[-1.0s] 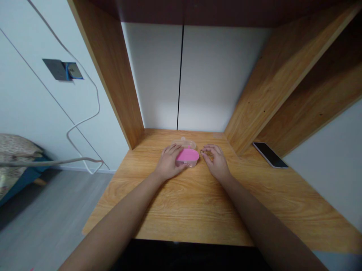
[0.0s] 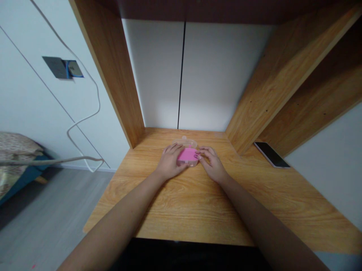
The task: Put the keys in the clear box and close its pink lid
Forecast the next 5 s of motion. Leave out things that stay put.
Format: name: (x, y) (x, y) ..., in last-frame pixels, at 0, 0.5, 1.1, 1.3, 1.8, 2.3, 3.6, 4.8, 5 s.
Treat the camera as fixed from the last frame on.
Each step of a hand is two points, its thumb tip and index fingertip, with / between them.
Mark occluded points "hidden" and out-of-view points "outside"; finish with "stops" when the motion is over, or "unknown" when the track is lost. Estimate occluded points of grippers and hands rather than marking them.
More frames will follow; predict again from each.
right hand: (199, 157)/(196, 154) (201, 164)/(194, 156) (206, 162)/(200, 150) (216, 158)/(213, 145) (214, 158)/(213, 147) (216, 155)/(217, 145) (213, 158)/(208, 147) stops

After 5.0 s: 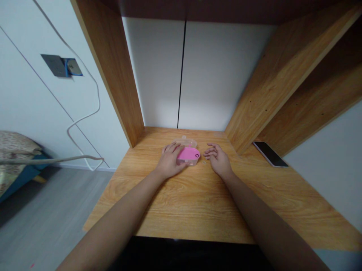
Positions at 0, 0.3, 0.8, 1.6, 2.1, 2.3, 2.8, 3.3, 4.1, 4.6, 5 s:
small pale ring: hidden hidden hidden (205, 154) (205, 154) (205, 155) (203, 155) (203, 155) (204, 153) (198, 153) (198, 154)
right hand: (211, 157)/(208, 146) (210, 157)/(207, 146) (208, 156)/(205, 149) (206, 156)/(205, 152) (206, 156)/(204, 152) (206, 156)/(204, 151) (204, 157)/(202, 153) (204, 158)/(202, 154) (205, 154)/(203, 147) (201, 155)/(199, 149) (201, 155)/(198, 155)

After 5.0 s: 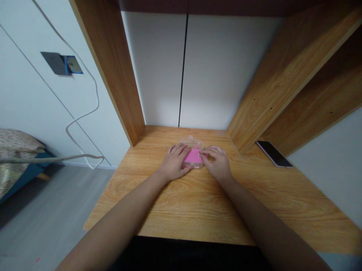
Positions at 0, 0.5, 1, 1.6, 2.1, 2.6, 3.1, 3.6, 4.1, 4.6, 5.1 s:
right hand: (202, 154)/(199, 154) (204, 156)/(199, 156) (215, 153)/(208, 147) (206, 154)/(208, 153) (206, 155)/(208, 152) (205, 155)/(206, 153) (205, 156)/(204, 154) (205, 155)/(204, 155) (206, 156)/(205, 155) (205, 156)/(204, 156) (206, 153)/(205, 153)

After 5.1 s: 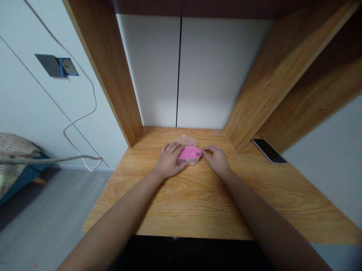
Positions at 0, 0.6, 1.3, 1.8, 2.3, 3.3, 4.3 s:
tiny thin metal ring: (202, 151) (200, 150) (199, 151) (198, 151) (195, 150) stops
right hand: (203, 152)/(202, 152) (202, 151)/(199, 150) (201, 152)/(198, 151) (202, 152)/(197, 150) (215, 155)/(210, 146) (206, 155)/(205, 156) (204, 159)/(204, 159)

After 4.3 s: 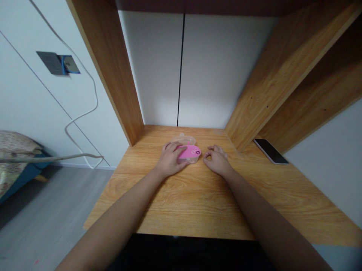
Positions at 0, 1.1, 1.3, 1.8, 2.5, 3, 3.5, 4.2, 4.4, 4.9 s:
small silver ring: (205, 155) (205, 149) (202, 150) (196, 154) (194, 156) (194, 157) (190, 159) stops
left hand: (189, 163)/(187, 148) (189, 164)/(188, 148) (190, 164)/(188, 148) (191, 166)/(191, 150) (195, 169)/(194, 150) stops
right hand: (205, 158)/(205, 159) (207, 150)/(205, 149) (204, 151)/(202, 151) (198, 156)/(196, 156) (195, 157)/(194, 156) (195, 158)/(193, 157) (192, 161)/(188, 160) (192, 165)/(188, 158) (192, 165)/(188, 161) (193, 165)/(190, 162)

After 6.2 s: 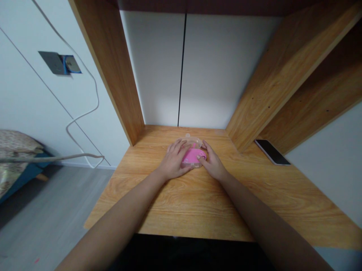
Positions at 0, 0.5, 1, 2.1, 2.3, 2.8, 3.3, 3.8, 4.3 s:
right hand: (197, 157)/(203, 141) (192, 164)/(201, 139) (193, 163)/(204, 138) (194, 162)/(197, 151) (194, 162)/(195, 150) (194, 162)/(192, 147) (194, 164)/(192, 147) (191, 166)/(191, 148) (191, 165)/(191, 148)

